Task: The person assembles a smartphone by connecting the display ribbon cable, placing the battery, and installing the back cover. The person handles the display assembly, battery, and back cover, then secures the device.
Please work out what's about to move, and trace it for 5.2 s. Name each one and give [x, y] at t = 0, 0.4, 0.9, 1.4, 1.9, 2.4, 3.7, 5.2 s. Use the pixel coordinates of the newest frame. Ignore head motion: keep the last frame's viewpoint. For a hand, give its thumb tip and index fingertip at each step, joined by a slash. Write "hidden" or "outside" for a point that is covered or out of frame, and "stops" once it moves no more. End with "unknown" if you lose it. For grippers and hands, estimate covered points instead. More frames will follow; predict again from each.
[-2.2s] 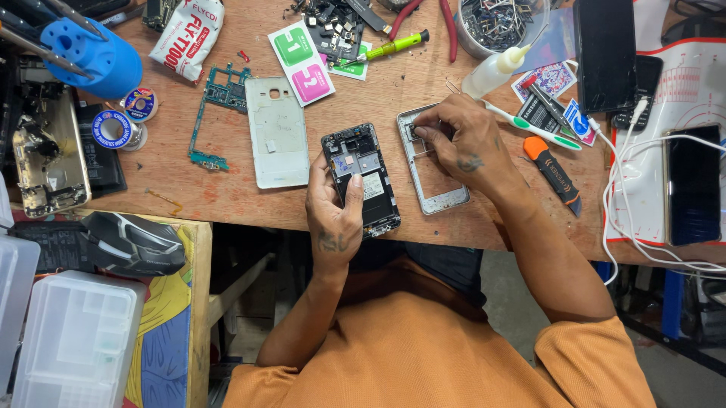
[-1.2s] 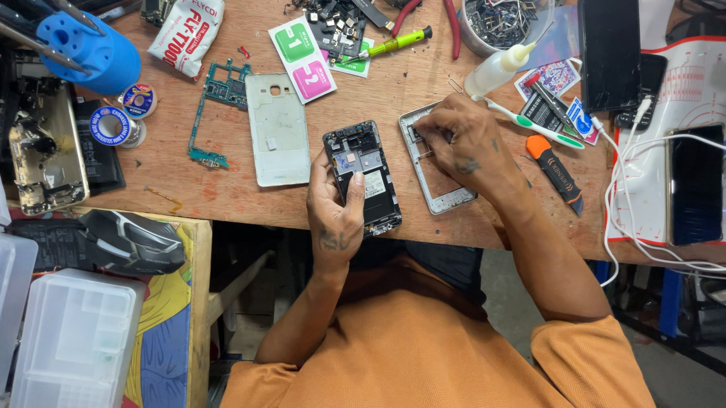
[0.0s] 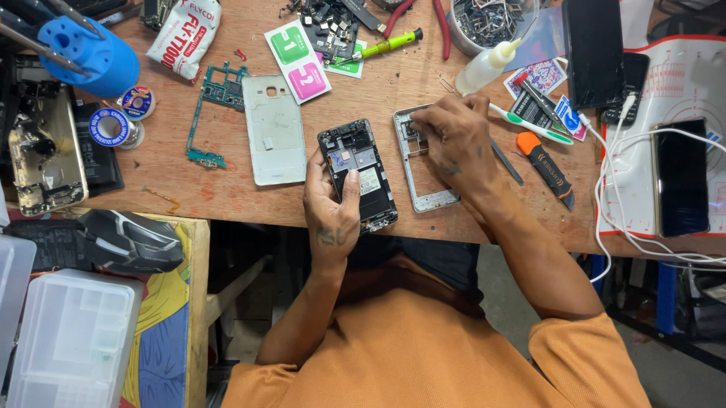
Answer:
black phone display assembly: [357, 177] [391, 179] [462, 150] [460, 160] [479, 155] [474, 152] [419, 179] [413, 177]
silver phone midframe: [427, 159] [427, 159] [427, 159] [421, 179] [410, 184] stops
left hand: [355, 170]/[340, 142] [385, 175]/[377, 147] [407, 174]/[388, 144] [394, 159]/[380, 137] [376, 156]/[379, 144] [368, 160]/[369, 148] [382, 164]/[381, 146] [374, 162]/[379, 155]
right hand: [418, 123]/[415, 120] [426, 184]/[420, 166] [469, 163]/[469, 151] [471, 172]/[468, 157] [506, 155]/[477, 138] [511, 164]/[461, 136] [426, 194]/[421, 158] [397, 215]/[407, 172]

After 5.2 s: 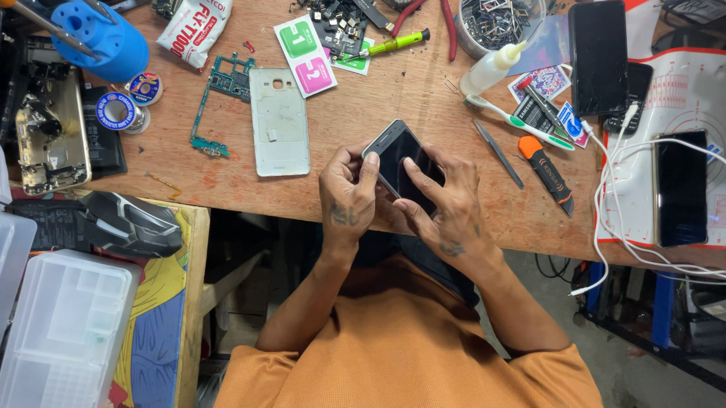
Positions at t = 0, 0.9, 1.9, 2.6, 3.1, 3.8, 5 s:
black phone display assembly: [411, 168] [407, 155] [405, 167] [406, 175] [412, 177] [422, 162] [434, 155]
silver phone midframe: [406, 171] [402, 159] [405, 169] [410, 179] [413, 181] [421, 163] [410, 159]
left hand: [373, 151]/[378, 146] [360, 135]/[359, 113] [384, 136]/[387, 135] [398, 135]/[398, 142] [401, 137]/[401, 144] [389, 154]/[408, 135] [403, 161]/[413, 145]
right hand: [394, 205]/[405, 161] [448, 196]/[446, 160] [427, 160]/[420, 137] [420, 135]/[411, 128] [419, 137]/[410, 129] [431, 113]/[426, 98] [432, 134]/[456, 88]

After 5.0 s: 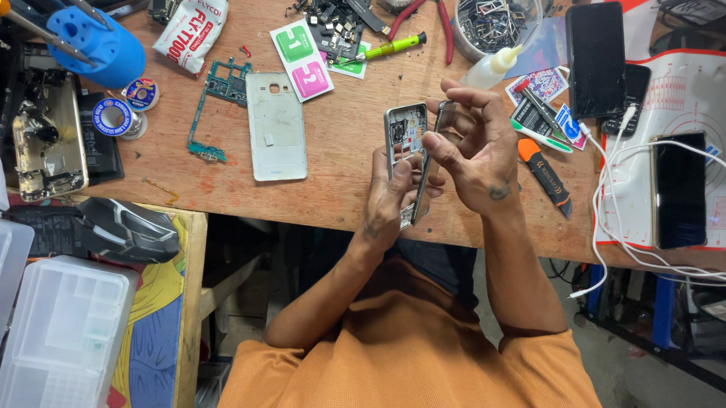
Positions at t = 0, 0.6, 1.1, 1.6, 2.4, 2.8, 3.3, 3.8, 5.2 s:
black phone display assembly: [429, 162] [426, 158] [459, 142] [423, 156] [404, 167] [404, 167] [404, 167] [404, 167] [421, 166]
silver phone midframe: [407, 162] [403, 157] [389, 167] [374, 167] [385, 174] [386, 175] [367, 170] [368, 169] [371, 166]
left hand: [399, 165]/[410, 148] [427, 175]/[409, 147] [357, 162]/[396, 148] [341, 161]/[393, 155] [353, 164]/[405, 165] [355, 165]/[394, 153] [332, 167]/[386, 160] [334, 166]/[387, 159] [341, 162]/[385, 151]
right hand: [429, 138]/[452, 92] [425, 159]/[450, 105] [489, 122]/[446, 114] [439, 137]/[437, 116] [420, 133]/[427, 116] [386, 146]/[379, 126] [426, 116]/[429, 113] [416, 113]/[409, 110] [414, 117]/[411, 109]

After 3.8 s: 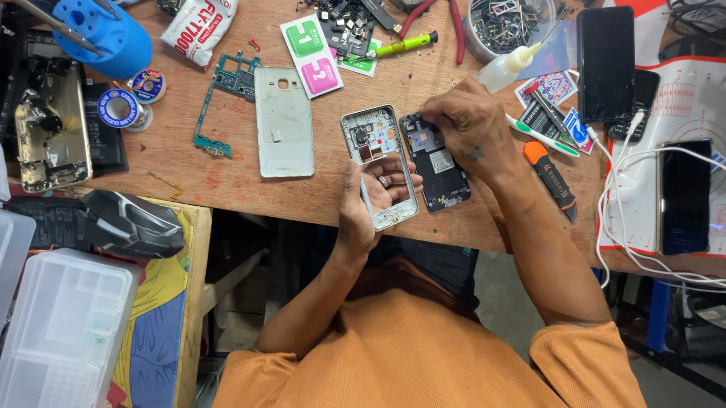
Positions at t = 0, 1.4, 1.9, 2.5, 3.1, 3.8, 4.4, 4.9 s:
black phone display assembly: [434, 160] [434, 166] [430, 165] [429, 169] [449, 165] [433, 164] [430, 165] [455, 149]
silver phone midframe: [380, 168] [383, 164] [382, 177] [380, 176] [372, 172] [392, 174] [398, 175] [382, 172]
left hand: [346, 163]/[399, 158] [354, 160]/[396, 150] [354, 173]/[378, 154] [352, 169]/[392, 157] [345, 169]/[386, 156] [379, 173]/[401, 155] [394, 177]/[399, 153] [366, 170]/[388, 160]
right hand: [430, 113]/[423, 110] [426, 116]/[424, 109] [448, 166]/[460, 149] [433, 173]/[431, 152] [487, 147]/[446, 139] [441, 174]/[430, 144] [431, 173]/[421, 143] [471, 146]/[441, 144]

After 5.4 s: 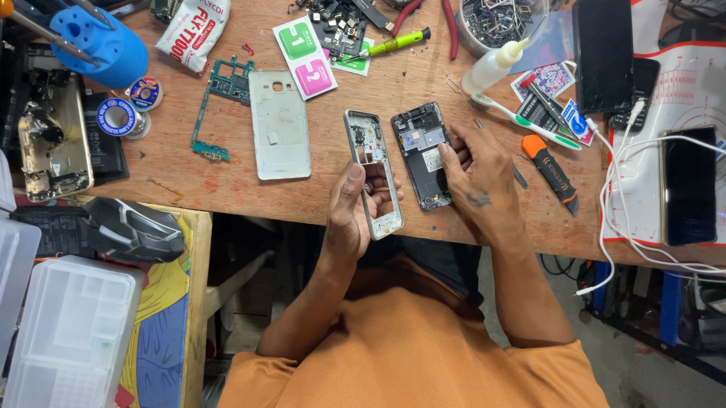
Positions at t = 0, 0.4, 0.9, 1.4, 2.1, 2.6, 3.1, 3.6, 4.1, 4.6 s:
black phone display assembly: [427, 156] [411, 164] [411, 164] [411, 164] [411, 164] [416, 160] [439, 153] [425, 170] [414, 188] [417, 184]
silver phone midframe: [373, 175] [375, 177] [378, 179] [360, 174] [361, 174] [366, 173] [371, 177] [381, 177] [395, 182] [398, 179]
tiny rectangular phone component: hidden hidden [387, 144] [421, 104] [400, 90] stops
left hand: [352, 171]/[380, 163] [352, 171]/[382, 166] [359, 173]/[387, 159] [336, 171]/[371, 164] [343, 171]/[370, 162] [357, 174]/[371, 163] [360, 183]/[374, 159] [374, 186]/[381, 154] [395, 190]/[382, 144] [403, 195]/[388, 147]
right hand: [444, 148]/[454, 125] [409, 148]/[410, 128] [388, 148]/[391, 133] [423, 101]/[426, 96] [419, 158]/[454, 139] [407, 189]/[448, 148] [452, 153]/[437, 129] [433, 174]/[413, 144] [415, 186]/[405, 157] [411, 196]/[407, 158]

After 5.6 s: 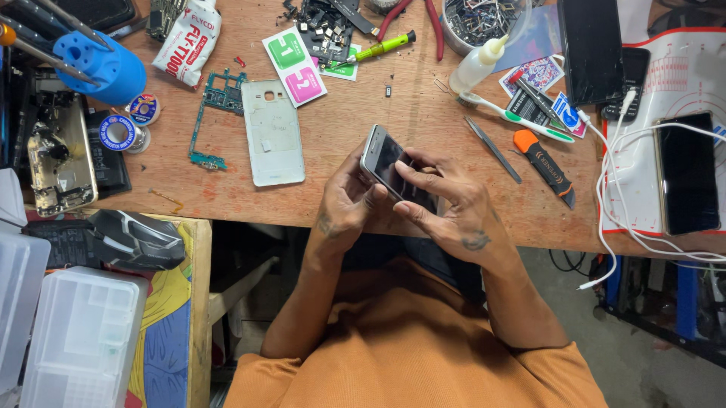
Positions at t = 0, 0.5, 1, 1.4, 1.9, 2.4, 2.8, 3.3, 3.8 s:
silver phone midframe: [402, 177] [404, 176] [398, 174] [390, 175] [403, 181] [406, 186] [401, 181] [401, 173] [409, 164]
left hand: [384, 190]/[378, 137] [345, 163]/[372, 131] [342, 165]/[377, 158] [364, 160]/[383, 159] [380, 164]/[384, 153] [400, 161]/[397, 166] [392, 157]/[393, 156] [378, 150]/[381, 146] [383, 144]/[382, 154]
right hand: [398, 211]/[398, 168] [393, 211]/[396, 169] [388, 204]/[385, 165] [389, 198]/[392, 159] [422, 168]/[418, 164] [418, 175]/[418, 170] [415, 169]/[414, 164] [439, 167]/[430, 162] [451, 159]/[449, 151]

